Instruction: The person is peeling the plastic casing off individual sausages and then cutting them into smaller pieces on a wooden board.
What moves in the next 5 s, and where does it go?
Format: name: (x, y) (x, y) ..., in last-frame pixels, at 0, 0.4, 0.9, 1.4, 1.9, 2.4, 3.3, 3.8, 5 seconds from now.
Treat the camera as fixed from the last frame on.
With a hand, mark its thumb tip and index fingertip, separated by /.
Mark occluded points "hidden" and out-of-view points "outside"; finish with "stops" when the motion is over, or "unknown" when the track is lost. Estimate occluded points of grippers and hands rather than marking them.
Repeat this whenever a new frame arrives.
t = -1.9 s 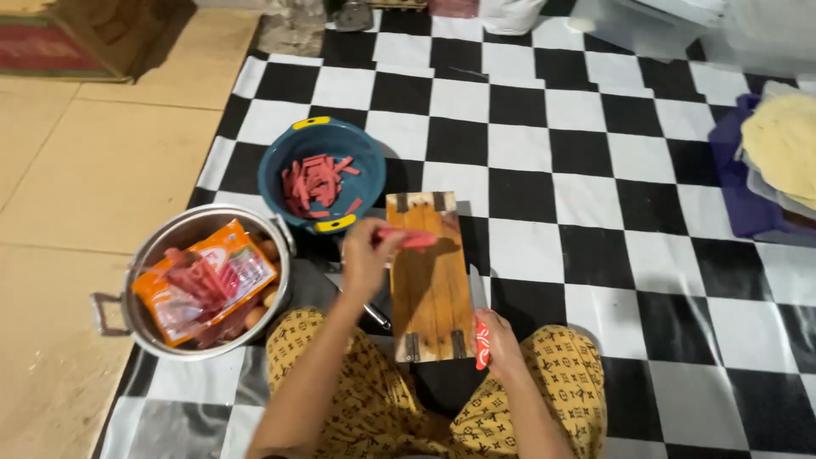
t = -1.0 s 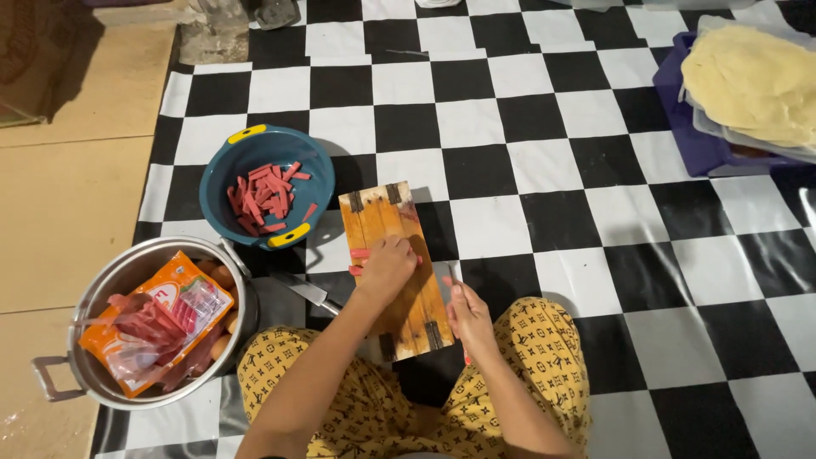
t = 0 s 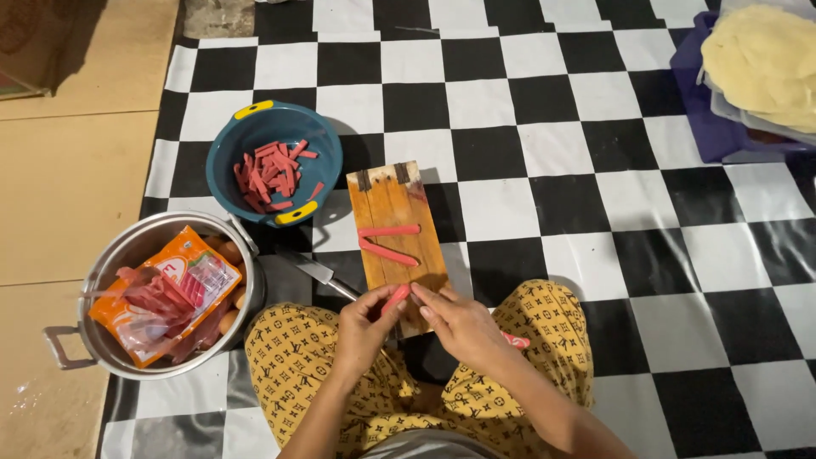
knife with red patterned handle: (474, 325) (483, 327) (447, 346) (442, 348) (450, 356) (452, 348) (470, 332) (466, 333) (479, 315)
pink sausage: (393, 301) (394, 304) (387, 300) (385, 297) (391, 298) (394, 303) (331, 245) (391, 209) (392, 204)
pink sausage: (389, 231) (389, 231) (389, 231) (389, 231) (389, 231) (389, 231) (389, 231) (389, 231) (402, 279)
left hand: (409, 306)/(401, 289) (411, 310)/(404, 293) (399, 306)/(392, 291) (398, 303)/(387, 288) (394, 305)/(393, 288) (395, 307)/(399, 297) (293, 229)/(298, 233) (371, 195)/(368, 191) (409, 286)/(409, 268)
right hand: (426, 310)/(412, 287) (423, 312)/(410, 289) (412, 302)/(399, 282) (414, 302)/(400, 283) (420, 315)/(407, 298) (426, 311)/(410, 291) (449, 283)/(442, 271) (447, 290)/(440, 280) (426, 292)/(413, 268)

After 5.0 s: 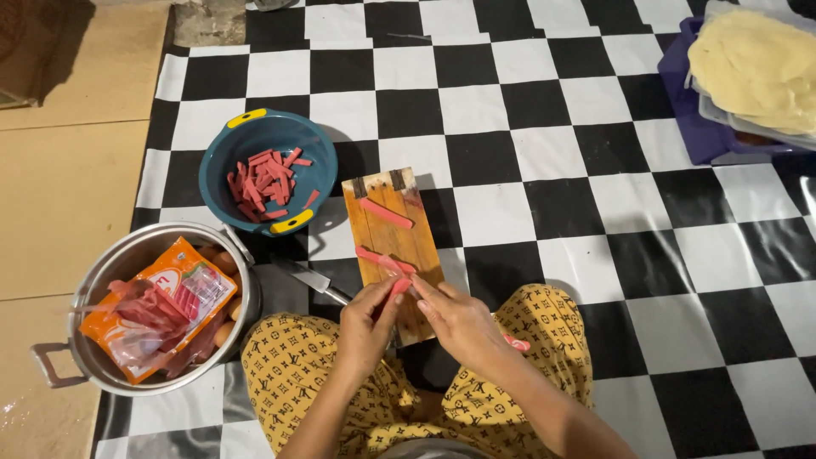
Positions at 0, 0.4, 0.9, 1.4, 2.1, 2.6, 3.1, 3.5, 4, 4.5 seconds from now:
knife with red patterned handle: (474, 325) (472, 330) (482, 332) (488, 319) (450, 355) (446, 362) (458, 355) (456, 355) (452, 353) (484, 339)
pink sausage: (396, 289) (392, 297) (394, 302) (395, 308) (391, 302) (390, 297) (400, 307) (402, 311) (387, 299) (340, 228)
left hand: (404, 297)/(403, 278) (383, 291)/(401, 311) (399, 304)/(401, 291) (406, 314)/(405, 298) (402, 308)/(397, 295) (393, 305)/(394, 285) (392, 309)/(400, 301) (398, 315)/(403, 308) (393, 303)/(397, 288) (299, 226)/(302, 219)
right hand: (420, 303)/(407, 278) (419, 308)/(408, 284) (416, 316)/(413, 302) (437, 276)/(432, 250) (411, 313)/(398, 290) (422, 305)/(407, 294) (432, 317)/(414, 285) (427, 317)/(412, 298) (420, 310)/(409, 292) (467, 289)/(460, 279)

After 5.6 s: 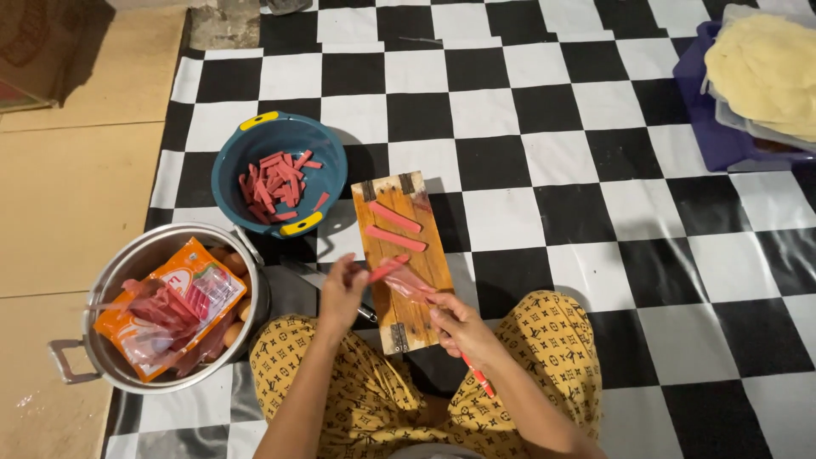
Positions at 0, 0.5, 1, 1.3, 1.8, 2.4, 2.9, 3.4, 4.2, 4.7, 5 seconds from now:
knife with red patterned handle: (463, 354) (457, 346) (458, 344) (458, 336) (463, 343) (499, 324) (455, 368) (449, 367) (466, 369) (466, 365) (458, 366)
pink sausage: (384, 269) (381, 275) (385, 283) (402, 294) (394, 304) (405, 325) (394, 309) (396, 309) (404, 308) (413, 322) (397, 321)
clear pinkish sausage casing: (411, 280) (400, 267) (409, 290) stops
left hand: (367, 274)/(355, 256) (377, 293)/(363, 263) (386, 279)/(395, 270) (411, 294)/(412, 285) (398, 308)/(398, 291) (415, 325)/(418, 311) (404, 317)/(400, 292) (408, 317)/(397, 297) (400, 314)/(406, 308) (411, 329)/(414, 317) (416, 329)/(418, 305)
right hand: (433, 310)/(426, 299) (429, 299)/(426, 283) (429, 291)/(426, 271) (422, 299)/(415, 278) (417, 320)/(407, 287) (451, 281)/(444, 258) (421, 317)/(408, 292) (422, 316)/(407, 296) (438, 327)/(422, 293) (434, 325)/(419, 305) (426, 325)/(412, 311)

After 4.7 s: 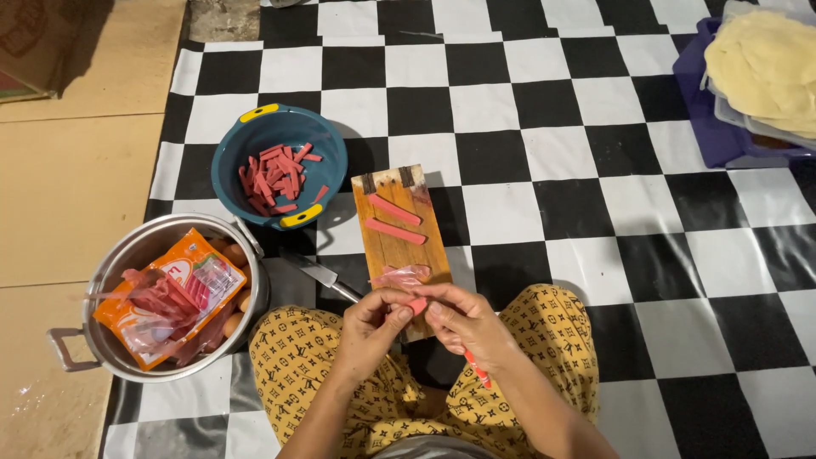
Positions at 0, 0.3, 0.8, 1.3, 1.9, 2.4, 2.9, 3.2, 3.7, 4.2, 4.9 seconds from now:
knife with red patterned handle: (463, 348) (455, 349) (484, 342) (474, 341) (491, 337) (466, 342) (457, 327) (457, 311) (441, 313) (422, 326) (421, 327)
pink sausage: (412, 306) (396, 304) (339, 255) (400, 245) (396, 245) (396, 245) (399, 241) (399, 250) (398, 273) (391, 294) (391, 296)
clear pinkish sausage casing: (402, 283) (402, 283) (402, 283) (402, 283) (401, 267) (264, 179) (268, 194) stops
clear pinkish sausage casing: (407, 272) (407, 272) (407, 272) (407, 272) (402, 266) (261, 173) (262, 187) stops
clear pinkish sausage casing: hidden hidden (420, 280) (417, 289) (404, 272) (260, 169) (258, 179) stops
left hand: (409, 313)/(413, 301) (415, 312)/(417, 289) (303, 246)/(310, 235) (392, 235)/(367, 218) (395, 274)/(387, 273) (268, 184)/(245, 173) (379, 257)/(378, 233) (397, 252)/(396, 242) (392, 273)/(397, 273) (385, 294)/(387, 289) (379, 294)/(386, 292)
right hand: (432, 309)/(417, 290) (424, 309)/(410, 296) (464, 292)/(457, 281) (453, 295)/(446, 283) (478, 283)/(471, 274) (455, 327)/(442, 318) (444, 328)/(439, 333) (451, 317)/(439, 297) (435, 301)/(427, 294) (409, 308)/(403, 295) (407, 308)/(401, 295)

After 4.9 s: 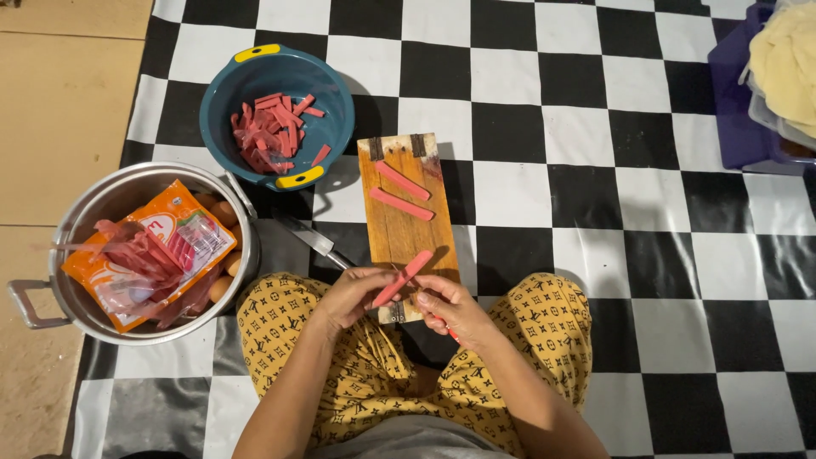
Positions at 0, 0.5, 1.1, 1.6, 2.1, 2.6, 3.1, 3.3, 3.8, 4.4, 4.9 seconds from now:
knife with red patterned handle: (433, 315) (437, 314) (463, 300) (470, 298) (443, 312) (443, 312) (443, 313) (445, 312) (462, 306) (475, 299) (475, 297)
pink sausage: (403, 180) (403, 180) (403, 180) (403, 180) (403, 180) (403, 180) (403, 180) (403, 180) (403, 180) (411, 182) (416, 207)
pink sausage: (402, 204) (402, 204) (402, 204) (410, 196) (407, 267) (408, 273) (408, 275) (408, 275) (404, 271) (413, 287) (413, 287)
pink sausage: (402, 278) (392, 288) (393, 233) (395, 219) stops
left hand: (391, 275)/(397, 273) (397, 277)/(400, 272) (428, 235)/(423, 235) (411, 206)/(409, 198) (409, 273)/(409, 264) (408, 278)/(407, 267) (407, 278)/(407, 269) (407, 278)/(407, 269) (417, 279)/(413, 269) (407, 198)/(415, 185) (423, 200)/(417, 205)
right hand: (421, 294)/(414, 278) (418, 289)/(416, 274) (456, 278)/(453, 272) (464, 279)/(460, 270) (432, 293)/(423, 273) (432, 293)/(423, 276) (431, 293)/(424, 277) (430, 291)/(424, 278) (453, 282)/(446, 273) (467, 275)/(461, 267) (469, 277)/(461, 263)

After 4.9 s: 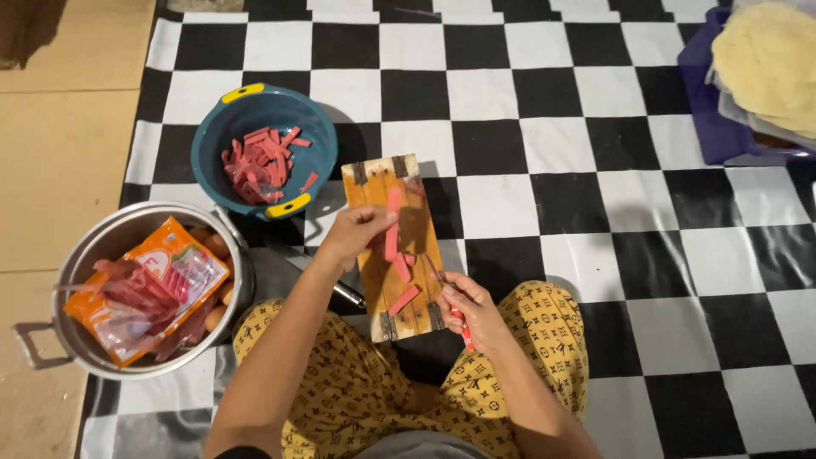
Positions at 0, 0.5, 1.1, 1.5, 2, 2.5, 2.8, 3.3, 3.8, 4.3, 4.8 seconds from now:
knife with red patterned handle: (453, 307) (421, 330) (417, 330) (417, 330) (422, 332) (446, 315) (412, 328) (420, 305) (420, 328) (408, 334) (407, 334)
pink sausage: (393, 224) (387, 291) (382, 294) (381, 293) (372, 308) (353, 296) (356, 287) (382, 293) stops
pink sausage: (403, 300) (403, 300) (403, 300) (403, 300) (403, 300) (403, 300) (392, 302) (394, 271) stops
left hand: (395, 217)/(389, 223) (384, 293)/(384, 283) (379, 296)/(380, 286) (381, 296)/(382, 285) (382, 295)/(380, 290) (354, 288)/(352, 274) (358, 283)/(351, 269) (385, 290)/(372, 281) (381, 293)/(373, 289) (379, 299)/(377, 300) (377, 299)/(379, 299)
right hand: (445, 288)/(437, 275) (409, 310)/(400, 292) (406, 312)/(397, 293) (405, 314)/(396, 294) (402, 307)/(395, 294) (430, 302)/(427, 289) (397, 322)/(388, 314) (411, 314)/(404, 287) (419, 340)/(411, 333) (402, 340)/(411, 340) (399, 340)/(409, 337)

